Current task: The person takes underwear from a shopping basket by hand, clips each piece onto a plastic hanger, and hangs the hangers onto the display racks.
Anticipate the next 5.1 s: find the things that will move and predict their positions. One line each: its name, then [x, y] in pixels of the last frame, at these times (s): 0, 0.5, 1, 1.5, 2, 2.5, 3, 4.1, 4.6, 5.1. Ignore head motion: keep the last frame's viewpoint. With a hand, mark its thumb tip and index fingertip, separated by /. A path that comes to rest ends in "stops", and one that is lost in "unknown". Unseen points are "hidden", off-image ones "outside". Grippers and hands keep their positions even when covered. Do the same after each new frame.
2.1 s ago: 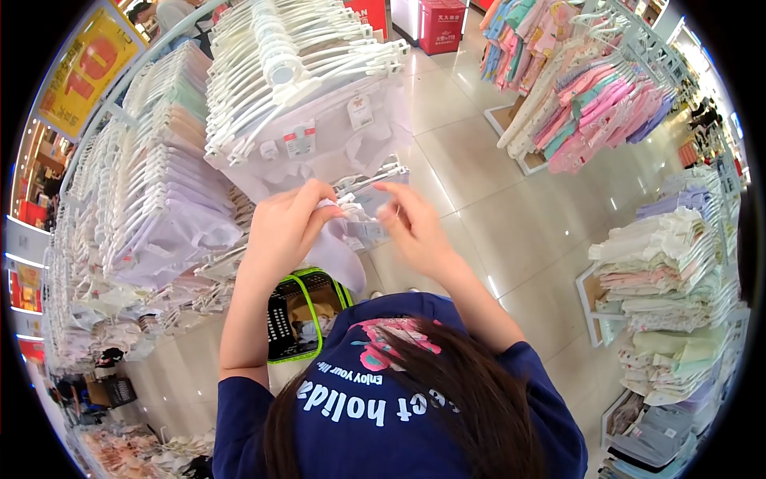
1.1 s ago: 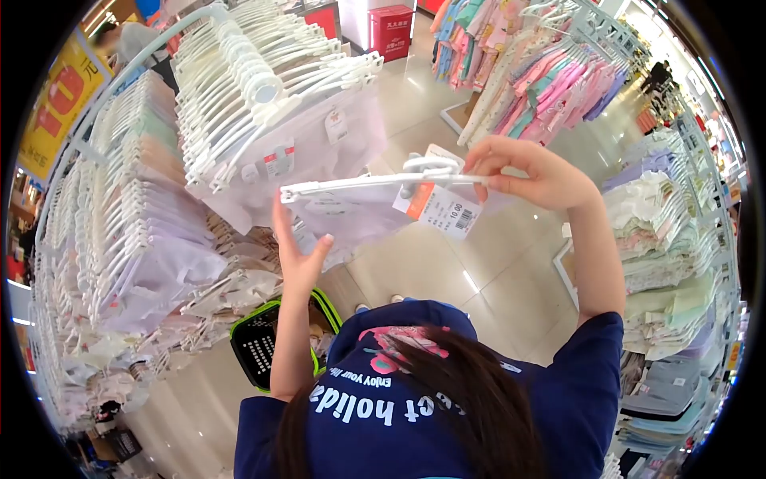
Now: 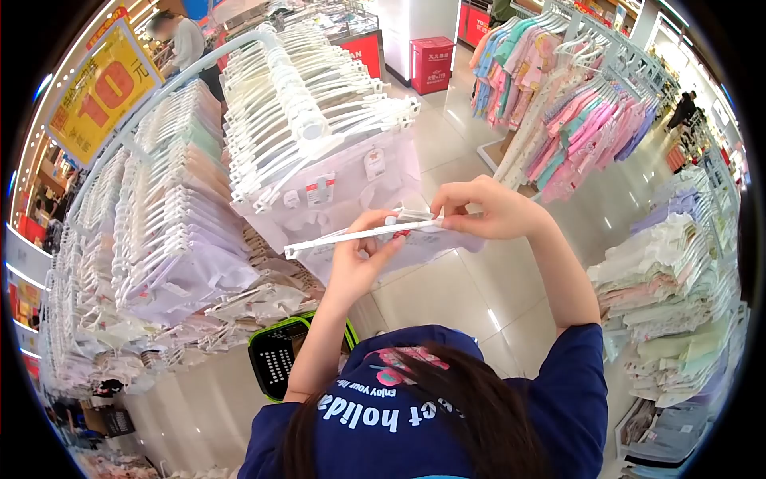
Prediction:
lavender underwear on white clip hanger: [395, 245] [403, 253] [399, 246] [370, 247] [388, 254] [372, 240] [375, 247] [393, 261] [395, 252] [401, 256]
left hand: [400, 244]/[393, 211] [394, 263]/[401, 249] [384, 270]/[372, 247] [390, 249]/[377, 224] [382, 249]/[384, 240] [367, 248]/[381, 241] [380, 250]/[387, 241] [385, 259]/[375, 249] [392, 256]/[378, 244] [380, 272]/[369, 255]
right hand: [447, 224]/[440, 218] [459, 229]/[447, 218] [456, 221]/[446, 212] [433, 227]/[423, 221] [434, 223]/[423, 214] [441, 249]/[411, 251] [439, 265]/[415, 258] [432, 259]/[400, 251] [426, 254]/[401, 230] [434, 229]/[414, 223]

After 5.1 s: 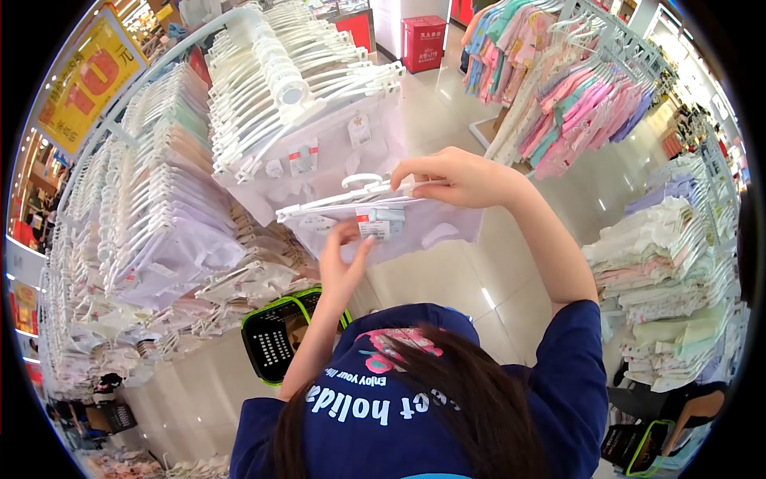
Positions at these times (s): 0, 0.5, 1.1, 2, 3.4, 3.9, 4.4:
lavender underwear on white clip hanger: [389, 228] [367, 232] [379, 251] [352, 234] stops
pale pink underwear: hidden hidden hidden hidden [306, 345] [323, 343] [254, 359]
left hand: [366, 241]/[354, 225] [297, 228]/[290, 226] [352, 273]/[348, 269] [320, 228]/[316, 226] [301, 364]/[304, 368] [327, 341]/[327, 339] [277, 380]/[270, 371]
right hand: [420, 192]/[398, 185] [402, 187]/[396, 182] [408, 236]/[409, 231] [377, 199]/[372, 200] [524, 350]/[528, 334] [505, 345]/[507, 336] [419, 343]/[416, 333]

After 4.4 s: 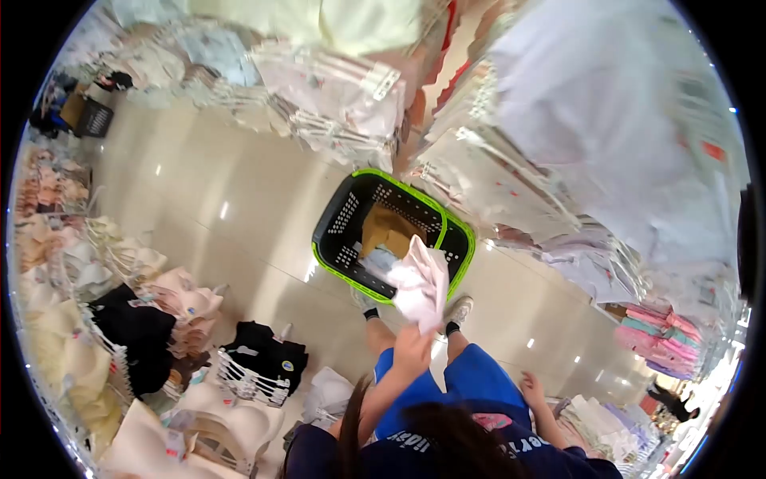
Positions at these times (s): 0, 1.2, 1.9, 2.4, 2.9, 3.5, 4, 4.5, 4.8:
pale pink underwear: [420, 283] [642, 407] [678, 390] [698, 372] [679, 357] [660, 399] [667, 424] [673, 389] [695, 376]
left hand: [431, 337]/[439, 324] [625, 414]/[634, 366] [656, 406]/[679, 362] [698, 363]/[697, 349] [685, 344]/[684, 322] [633, 391]/[638, 381] [634, 407]/[652, 387] [651, 367]/[650, 363] [703, 369]/[704, 369]
right hand: [521, 383]/[523, 372] [660, 410]/[661, 404] [683, 398]/[687, 386] [700, 389]/[710, 377] [678, 368]/[675, 361] [691, 406]/[686, 402] [689, 417]/[679, 420] unknown

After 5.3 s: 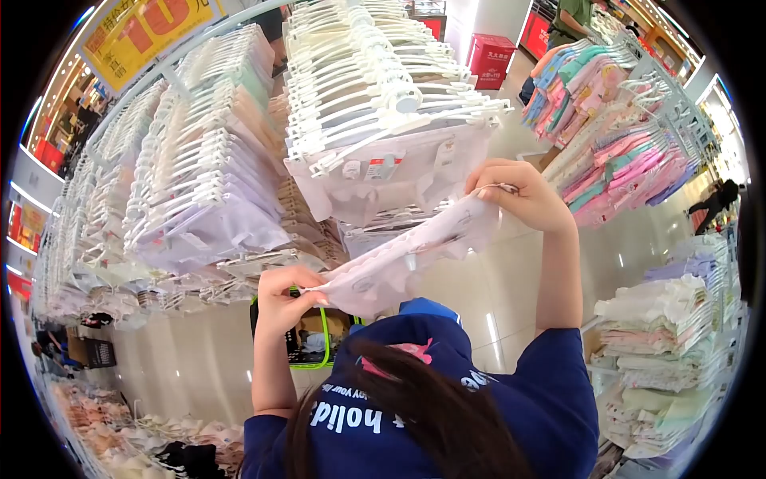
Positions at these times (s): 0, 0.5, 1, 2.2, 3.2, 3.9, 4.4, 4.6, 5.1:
pale pink underwear: [401, 257] [403, 214] [398, 196] [477, 233] [478, 226] [472, 231] [459, 234] [439, 266] [432, 252]
white plastic clip hanger: [395, 132] [400, 127] [415, 110] [528, 168] [553, 189] [510, 215] [466, 233] [437, 238] [444, 224]
left hand: [330, 296]/[320, 290] [338, 266]/[327, 260] [313, 238]/[309, 241] [370, 249]/[389, 246] [377, 228]/[377, 212] [415, 218]/[410, 206] [442, 233]/[439, 221] [430, 245]/[427, 231] [406, 242]/[397, 218]
right hand: [477, 194]/[480, 198] [458, 143]/[465, 140] [465, 125]/[465, 123] [543, 203]/[559, 196] [556, 228]/[568, 220] [515, 240]/[522, 234] [454, 238]/[458, 215] [440, 247]/[441, 226] [451, 222]/[452, 211]

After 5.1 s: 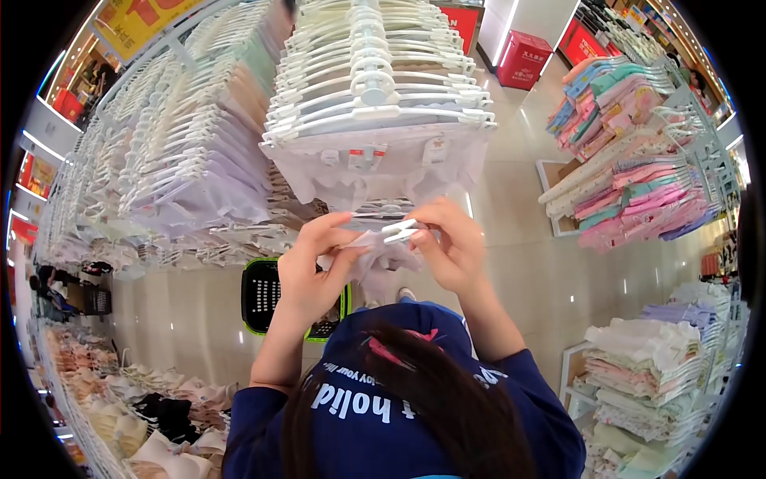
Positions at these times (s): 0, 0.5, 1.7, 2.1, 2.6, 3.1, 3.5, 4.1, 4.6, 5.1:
pale pink underwear: [381, 261] [372, 261] [409, 230] [490, 236] [594, 284] [586, 303] [499, 316] [426, 297] [428, 300] [427, 285]
white plastic clip hanger: [402, 232] [382, 234] [459, 302] [521, 338] [567, 331] [539, 332] [547, 309] [471, 304] [454, 279] [433, 253]
left hand: [358, 245]/[349, 219] [349, 243]/[353, 231] [400, 286]/[373, 261] [472, 284]/[441, 267] [492, 305]/[496, 284] [529, 336]/[542, 304] [405, 250]/[411, 238] [405, 321]/[423, 300] [428, 276]/[434, 267] [417, 267]/[426, 257]
right hand: [408, 233]/[411, 220] [390, 228]/[389, 223] [426, 198]/[416, 181] [607, 148]/[578, 137] [665, 268]/[658, 245] [676, 307]/[666, 292] [636, 306]/[623, 298] [507, 288]/[497, 288] [500, 273]/[493, 248] [434, 260]/[428, 223]

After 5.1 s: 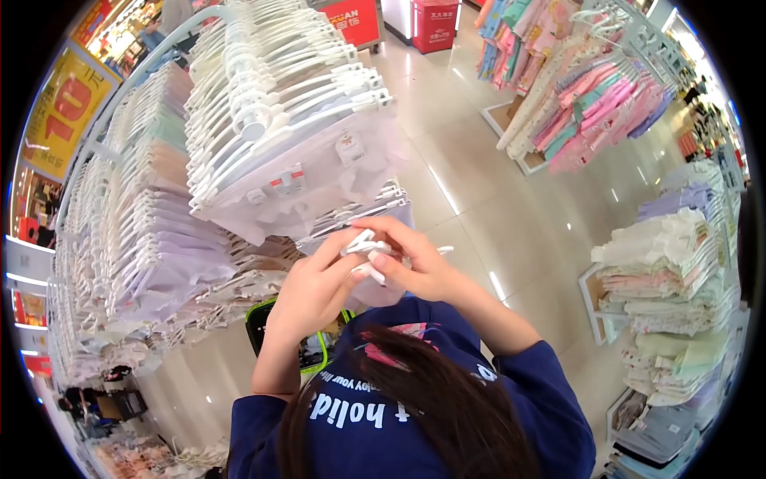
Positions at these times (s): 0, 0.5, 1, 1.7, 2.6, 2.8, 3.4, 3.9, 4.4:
pale pink underwear: [377, 285] [353, 283] [345, 259] [365, 284] [412, 269] [441, 264] [421, 247] [352, 179] [341, 176]
white plastic clip hanger: [371, 251] [378, 232] [361, 252] [348, 256] [358, 231] [380, 227] [373, 217] [292, 139] [280, 143]
left hand: [361, 271]/[367, 258] [307, 258]/[309, 251] [310, 251]/[307, 250] [318, 264]/[313, 261] [360, 311]/[350, 291] [350, 246]/[333, 209] [326, 235]/[315, 235] [251, 168]/[235, 170] [243, 174]/[230, 176]
right hand: [373, 259]/[355, 225] [380, 237]/[367, 221] [366, 262]/[359, 246] [350, 260]/[351, 252] [424, 268]/[408, 255] [486, 280]/[472, 272] [466, 222]/[464, 211] [374, 107]/[367, 95] [358, 108]/[353, 97]

